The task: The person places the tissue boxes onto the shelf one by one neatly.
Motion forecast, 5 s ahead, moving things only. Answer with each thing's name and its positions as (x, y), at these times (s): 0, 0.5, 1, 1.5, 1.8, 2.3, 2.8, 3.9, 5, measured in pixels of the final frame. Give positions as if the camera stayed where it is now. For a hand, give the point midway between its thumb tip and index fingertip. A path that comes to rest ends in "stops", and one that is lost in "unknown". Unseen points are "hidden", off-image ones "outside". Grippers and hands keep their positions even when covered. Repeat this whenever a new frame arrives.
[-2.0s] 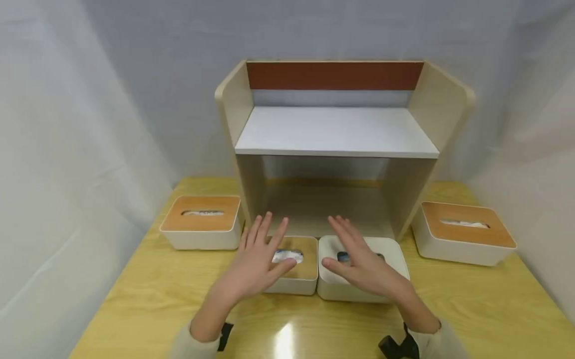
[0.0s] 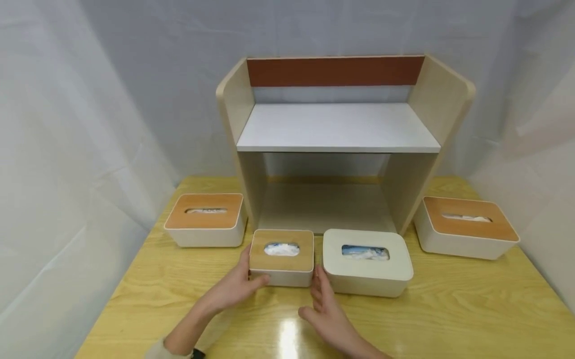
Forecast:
small white tissue box with bamboo lid: (282, 256) (282, 255) (282, 239) (282, 230) (284, 226) (288, 219) (290, 218) (289, 212) (289, 203)
left hand: (256, 254) (256, 252) (256, 235) (253, 226) (254, 221) (258, 213) (259, 213) (263, 226) (262, 218)
right hand: (301, 282) (299, 274) (296, 254) (296, 244) (298, 241) (298, 229) unknown

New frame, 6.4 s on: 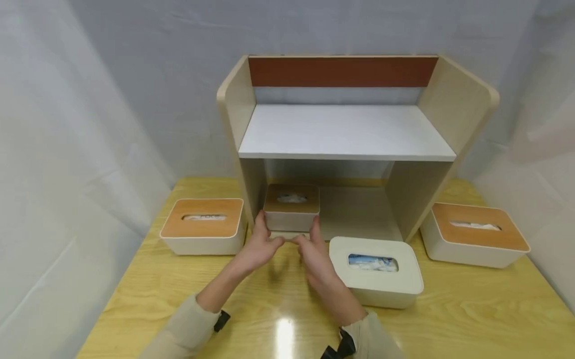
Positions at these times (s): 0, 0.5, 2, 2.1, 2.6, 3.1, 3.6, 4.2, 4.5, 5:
cream tissue box with cream lid: (375, 270) (375, 270) (373, 269) (374, 269) (374, 262) (369, 243) (367, 235) (367, 229) (367, 228) (368, 221)
left hand: (265, 222) (285, 235) (333, 258) (333, 258) (332, 250) (329, 235) (327, 228) (324, 236) stops
right hand: (299, 224) (329, 227) (397, 262) (395, 263) (392, 258) (383, 240) (384, 232) (391, 234) stops

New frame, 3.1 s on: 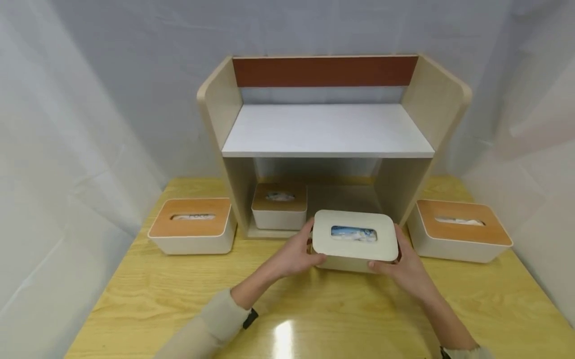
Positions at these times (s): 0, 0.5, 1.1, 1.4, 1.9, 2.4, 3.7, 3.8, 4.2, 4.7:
cream tissue box with cream lid: (354, 240) (353, 232) (353, 226) (353, 225) (354, 218) (354, 216) (353, 207) stops
left hand: (315, 233) (313, 226) (311, 233) (315, 235) (314, 232) (316, 230) (316, 220) (316, 219) (316, 219) (331, 230)
right hand: (368, 237) (370, 229) (377, 231) (378, 235) (377, 232) (377, 227) (373, 217) (373, 217) (373, 218) (383, 224)

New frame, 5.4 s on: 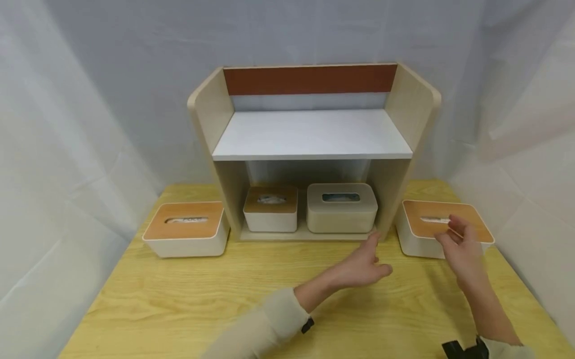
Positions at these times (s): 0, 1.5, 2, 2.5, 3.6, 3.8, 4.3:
large white tissue box with orange wooden lid: (443, 228) (445, 231) (446, 238) (442, 242) (433, 244) (424, 243) hidden
left hand: (375, 245) (403, 242) (405, 250) (399, 254) (379, 260) (368, 257) unknown
right hand: (431, 222) (456, 232) (457, 240) (455, 247) (452, 255) (445, 254) unknown

